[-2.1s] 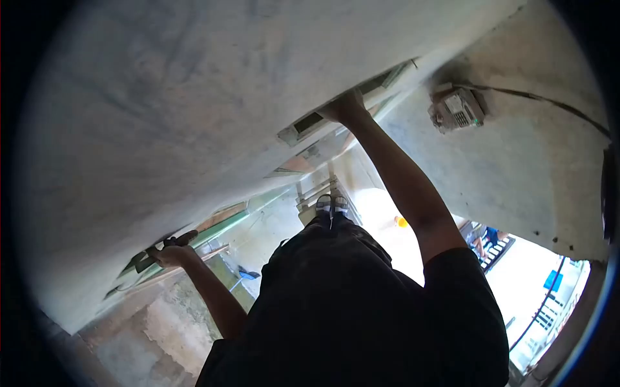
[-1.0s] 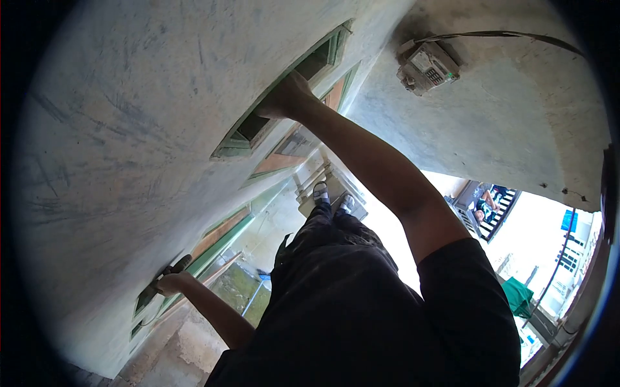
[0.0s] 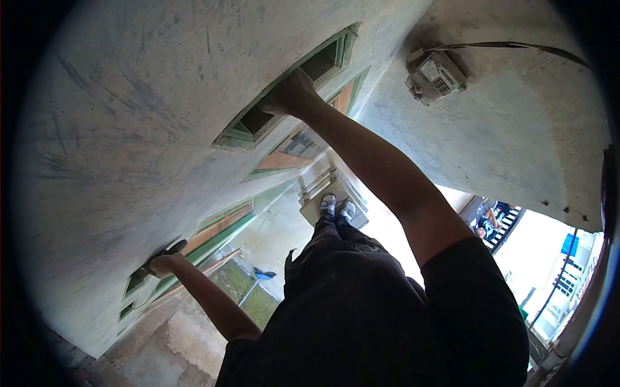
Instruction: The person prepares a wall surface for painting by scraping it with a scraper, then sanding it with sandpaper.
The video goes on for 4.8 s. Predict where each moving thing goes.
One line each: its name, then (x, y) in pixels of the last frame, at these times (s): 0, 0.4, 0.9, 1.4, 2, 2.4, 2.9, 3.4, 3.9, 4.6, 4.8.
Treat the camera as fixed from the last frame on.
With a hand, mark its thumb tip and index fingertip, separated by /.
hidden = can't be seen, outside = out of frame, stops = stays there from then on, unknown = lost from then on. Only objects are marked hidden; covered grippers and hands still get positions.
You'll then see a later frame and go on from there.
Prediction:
metal scraper with dark handle: (163, 256) (164, 255) (169, 261) (264, 271) (243, 278) (263, 255) (249, 232) (229, 212) (358, 38) outside outside
left hand: (145, 262)/(144, 258) (145, 260)/(145, 258) (153, 266)/(153, 260) (256, 269)/(256, 269) (233, 270)/(239, 274) (267, 254)/(267, 259) (262, 246)/(255, 245) (249, 223)/(253, 229) (389, 59)/(396, 68) unknown
right hand: (250, 98)/(248, 71) (255, 98)/(256, 70) (257, 100)/(258, 72) (251, 97)/(245, 71) (254, 94)/(254, 68) (262, 97)/(259, 66) (254, 96)/(254, 66) (257, 101)/(261, 82) (378, 127)/(398, 77) (441, 4)/(442, 8) outside/(430, 1)

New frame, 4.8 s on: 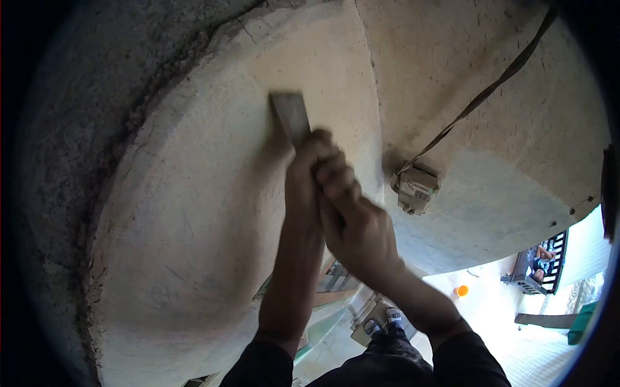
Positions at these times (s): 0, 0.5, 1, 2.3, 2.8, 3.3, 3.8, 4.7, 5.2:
metal scraper with dark handle: (304, 147) (313, 151) (299, 146) (290, 155) (301, 177) (305, 181) (303, 160) (310, 168) (318, 124)
left hand: (326, 142)/(320, 146) (334, 154)/(335, 160) (317, 138)/(317, 150) (305, 148)/(312, 154) (316, 164)/(329, 172) (351, 200)/(331, 197) (333, 157)/(309, 168) (350, 162)/(318, 165) (359, 120)/(325, 124)
right hand: (325, 204)/(330, 200) (336, 213)/(341, 202) (325, 198)/(329, 190) (324, 218)/(327, 212) (332, 226)/(331, 208) (333, 231)/(342, 229) (330, 209)/(338, 203) (327, 208)/(334, 202) (339, 169)/(342, 160)

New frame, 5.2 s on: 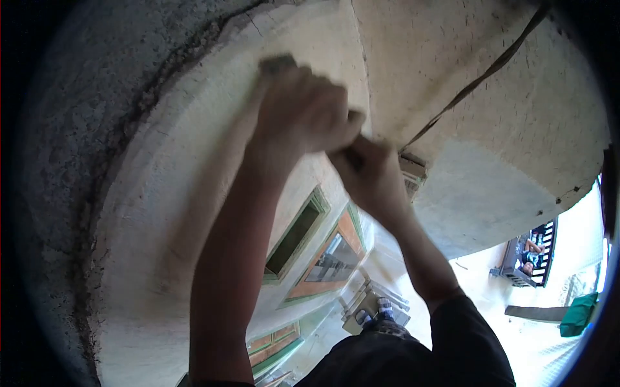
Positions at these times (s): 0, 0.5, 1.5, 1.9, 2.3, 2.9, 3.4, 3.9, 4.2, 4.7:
metal scraper with dark handle: (315, 111) (311, 118) (297, 136) (313, 148) (310, 126) (310, 129) (301, 93) (308, 133) (314, 142) (305, 140)
left hand: (353, 108)/(322, 111) (349, 112)/(318, 124) (336, 128)/(305, 135) (348, 148)/(323, 151) (345, 112)/(315, 115) (343, 127)/(316, 128) (333, 85)/(310, 91) (337, 129)/(316, 131) (336, 130)/(317, 133) (331, 133)/(311, 135)
right hand: (334, 152)/(337, 144) (333, 160)/(336, 152) (323, 179)/(327, 174) (328, 186)/(335, 180) (334, 164)/(338, 158) (330, 168)/(335, 163) (323, 132)/(333, 131) (354, 202)/(350, 172) (569, 108)/(575, 91) unknown

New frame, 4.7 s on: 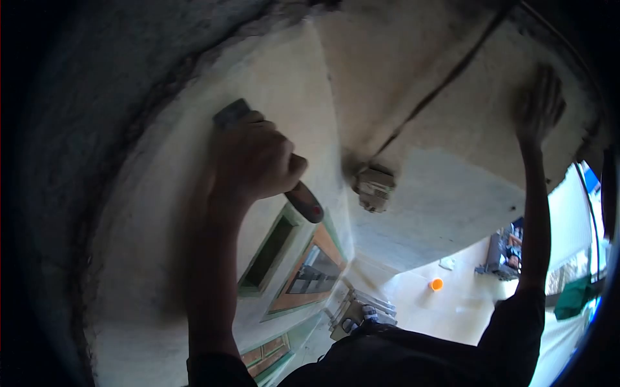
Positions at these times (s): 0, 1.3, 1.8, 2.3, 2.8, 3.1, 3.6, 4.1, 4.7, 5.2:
metal scraper with dark handle: (270, 161) (274, 161) (283, 177) (280, 146) (282, 128) (285, 122) (287, 148) (280, 113) (274, 111) (265, 150)
left hand: (293, 153)/(275, 156) (293, 147)/(274, 146) (306, 171)/(285, 175) (304, 149)/(283, 149) (314, 127)/(288, 128) (315, 117)/(291, 117) (312, 142)/(288, 143) (307, 111)/(284, 116) (301, 107)/(278, 110) (294, 139)/(273, 144)
right hand: (529, 90)/(546, 70) (527, 88)/(538, 74) (317, 235)/(327, 174) (297, 176)/(305, 168) (310, 170)/(311, 152) (312, 162)/(311, 147) (318, 181)/(315, 163) (312, 149)/(312, 140) (304, 147)/(306, 140) (300, 186)/(305, 172)

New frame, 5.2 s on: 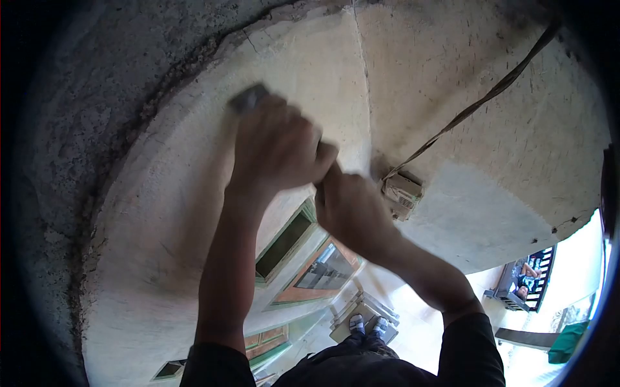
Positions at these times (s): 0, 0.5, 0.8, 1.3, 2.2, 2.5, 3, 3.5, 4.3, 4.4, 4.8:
metal scraper with dark handle: (290, 144) (280, 131) (279, 127) (301, 144) (314, 100) (319, 92) (317, 105) (323, 101) (334, 201) (335, 255) (332, 256)
left hand: (321, 136)/(299, 138) (311, 132)/(289, 134) (314, 123)/(287, 125) (329, 143)/(306, 139) (346, 104)/(321, 100) (352, 93)/(325, 90) (349, 98)/(322, 97) (353, 99)/(328, 98) (356, 205)/(338, 200) (355, 260)/(338, 258) (349, 314)/(346, 314)
right hand: (321, 186)/(329, 172) (314, 180)/(321, 166) (315, 168)/(318, 152) (325, 186)/(330, 176) (342, 145)/(340, 138) (345, 138)/(343, 128) (345, 148)/(347, 140) (352, 146)/(351, 137) (355, 234)/(353, 218) (350, 284)/(349, 268) (349, 333)/(352, 319)

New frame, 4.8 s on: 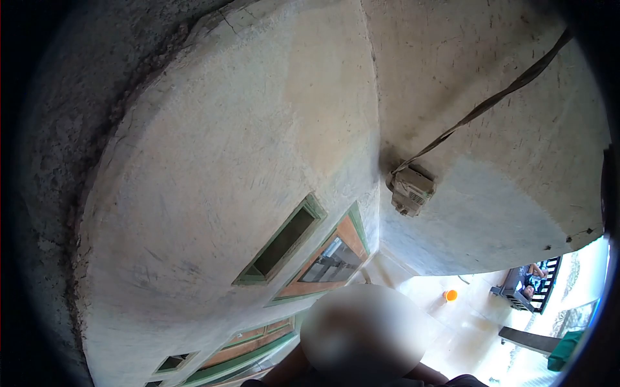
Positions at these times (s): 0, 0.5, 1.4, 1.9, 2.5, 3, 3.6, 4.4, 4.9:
metal scraper with dark handle: (334, 257) (330, 258) (314, 154) (315, 159) (321, 143) (312, 134) (315, 139) (319, 107) (318, 225)
left hand: (352, 315)/(348, 315) (351, 261)/(340, 259) (347, 160)/(329, 161) (342, 165)/(327, 167) (358, 142)/(332, 144) (349, 134)/(327, 134) (354, 138)/(332, 139) (355, 96)/(329, 98) (343, 230)/(334, 229)
right hand: (350, 335)/(354, 320) (343, 283)/(345, 278) (336, 196)/(340, 199) (335, 205)/(336, 201) (344, 190)/(344, 185) (337, 185)/(334, 176) (339, 191)/(337, 182) (345, 156)/(345, 150) (332, 261)/(336, 260)

